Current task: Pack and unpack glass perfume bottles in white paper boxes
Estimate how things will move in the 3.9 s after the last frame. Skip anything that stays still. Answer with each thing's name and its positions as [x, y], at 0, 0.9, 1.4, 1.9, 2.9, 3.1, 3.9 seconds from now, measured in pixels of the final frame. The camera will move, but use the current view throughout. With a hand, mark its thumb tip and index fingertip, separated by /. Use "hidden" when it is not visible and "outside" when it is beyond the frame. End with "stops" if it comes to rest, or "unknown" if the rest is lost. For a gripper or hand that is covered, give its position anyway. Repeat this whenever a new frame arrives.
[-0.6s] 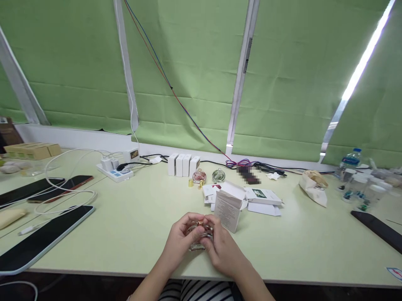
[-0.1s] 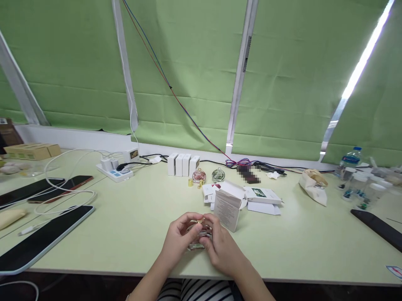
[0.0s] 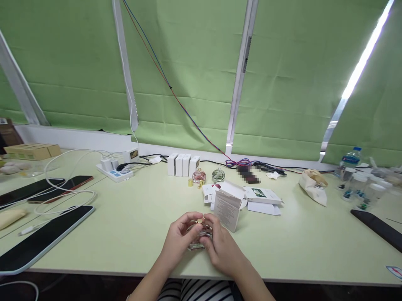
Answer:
gold perfume cap: [190, 183] [190, 183] [190, 183] [190, 183] [187, 185] [192, 198] [201, 221]
left hand: [201, 224]/[201, 217] [201, 225]/[204, 221] [201, 225]/[204, 223] [202, 225]/[205, 223] [189, 187]/[190, 185] [191, 198]/[190, 195] [202, 234]/[198, 220]
right hand: [205, 239]/[202, 217] [205, 240]/[203, 217] [206, 240]/[195, 221] [207, 240]/[196, 221] [199, 246]/[198, 214] [199, 246]/[198, 214] [203, 244]/[200, 214]

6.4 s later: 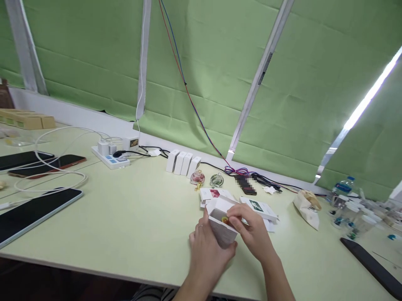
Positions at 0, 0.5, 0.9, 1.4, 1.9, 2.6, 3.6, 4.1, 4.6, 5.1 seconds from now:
gold perfume cap: [225, 220] [212, 222] [211, 224] hidden hidden hidden hidden hidden hidden hidden
white perfume box with printed text: [222, 229] [210, 230] [209, 236] [212, 234] [210, 236] stops
left hand: [227, 241]/[209, 211] [209, 237]/[192, 210] [204, 232]/[194, 211] [209, 216]/[204, 206] [204, 222]/[200, 226] [203, 234]/[199, 225] [203, 234]/[202, 222] [195, 230]/[200, 225] [196, 226]/[201, 224] [198, 224]/[202, 224]
right hand: [234, 218]/[231, 221] [224, 232]/[233, 217] [220, 237]/[226, 221] [222, 244]/[227, 223] [220, 244]/[227, 224] [220, 241]/[216, 223] [228, 231]/[223, 229] [228, 233]/[223, 231] [227, 230]/[222, 229] [227, 230]/[222, 229]

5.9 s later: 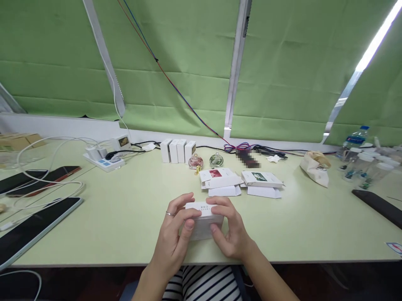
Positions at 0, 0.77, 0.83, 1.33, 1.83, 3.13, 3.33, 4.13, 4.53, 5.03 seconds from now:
white perfume box with printed text: [204, 220] [197, 224] [192, 215] [200, 138] [197, 148] stops
white box with red picture: [219, 176] [219, 176] [219, 176] [219, 176] [219, 176] [219, 176] [219, 176] [219, 175] [187, 208] [188, 217]
left hand: [189, 219]/[200, 216] [204, 228]/[194, 203] [202, 218]/[191, 194] [199, 145]/[209, 128] [197, 153]/[199, 140] [188, 169]/[184, 161] [190, 167]/[190, 159] [206, 184]/[209, 180] [162, 210]/[162, 210] [188, 241]/[192, 198]
right hand: [216, 225]/[211, 213] [233, 224]/[206, 218] [233, 221]/[207, 216] [229, 216]/[210, 216] [224, 214]/[207, 217] [213, 217]/[201, 224] [215, 206]/[210, 208] [222, 206]/[221, 195] [229, 212]/[220, 201] [218, 208]/[210, 200]

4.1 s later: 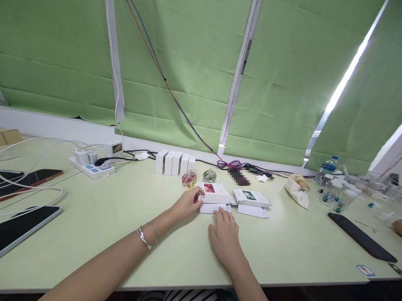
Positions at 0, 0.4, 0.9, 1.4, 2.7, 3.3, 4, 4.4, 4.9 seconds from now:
white box with red picture: [214, 193] [182, 225] [180, 236] [178, 238] [177, 244] stops
left hand: [201, 201]/[204, 197] [157, 226]/[156, 227] [177, 264]/[186, 215] [174, 268]/[181, 218] [174, 270]/[176, 233] [175, 268]/[176, 234] [175, 265]/[175, 232] stops
right hand: [214, 226]/[214, 213] [220, 232]/[212, 220] [211, 227]/[203, 218] [201, 234]/[196, 220] [192, 264]/[196, 230] [193, 272]/[196, 228] [193, 271]/[197, 231] stops

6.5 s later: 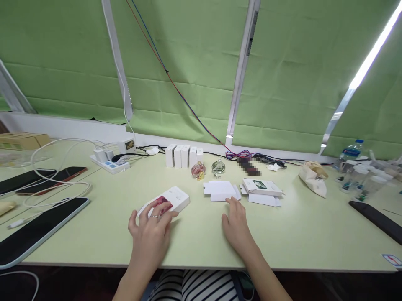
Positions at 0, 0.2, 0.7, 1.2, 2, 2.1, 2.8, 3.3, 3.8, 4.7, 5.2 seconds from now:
white box with red picture: [165, 206] [162, 204] [160, 197] [160, 200] [160, 200] [160, 200] [160, 200] [160, 200] [160, 200] [160, 200] [158, 203]
plain white cardboard insert: [221, 191] [221, 191] [221, 191] [220, 189] [199, 231] [200, 230] [198, 230] [199, 232] [199, 232] [194, 232] [180, 242]
left hand: [166, 219]/[175, 216] [169, 218]/[175, 213] [183, 207]/[187, 198] [205, 189]/[199, 181] [196, 253]/[194, 213] [199, 252]/[197, 214] [195, 248]/[196, 214] [196, 249]/[197, 215] [197, 249]/[197, 217] [216, 258]/[220, 215] [210, 264]/[210, 236]
right hand: [225, 217]/[224, 200] [223, 219]/[222, 203] [227, 219]/[222, 206] [228, 219]/[225, 202] [222, 210]/[217, 204] [220, 216]/[214, 206] [217, 224]/[209, 208] [220, 223]/[208, 216] [218, 220]/[211, 213] [219, 219]/[217, 210] [180, 203]/[167, 195]

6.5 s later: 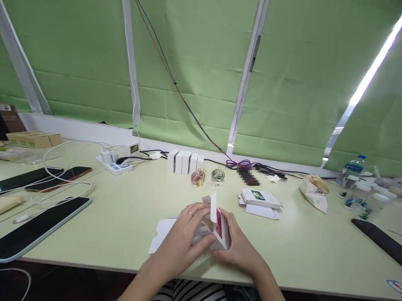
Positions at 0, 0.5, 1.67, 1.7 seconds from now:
white box with red picture: [217, 227] [221, 237] [231, 233] [231, 233]
left hand: [213, 233]/[214, 210] [221, 220]/[224, 216] [247, 244]/[241, 228] [246, 245]/[241, 222]
right hand: [215, 254]/[218, 210] [219, 274]/[213, 228] [220, 269]/[215, 252] [220, 268]/[214, 251]

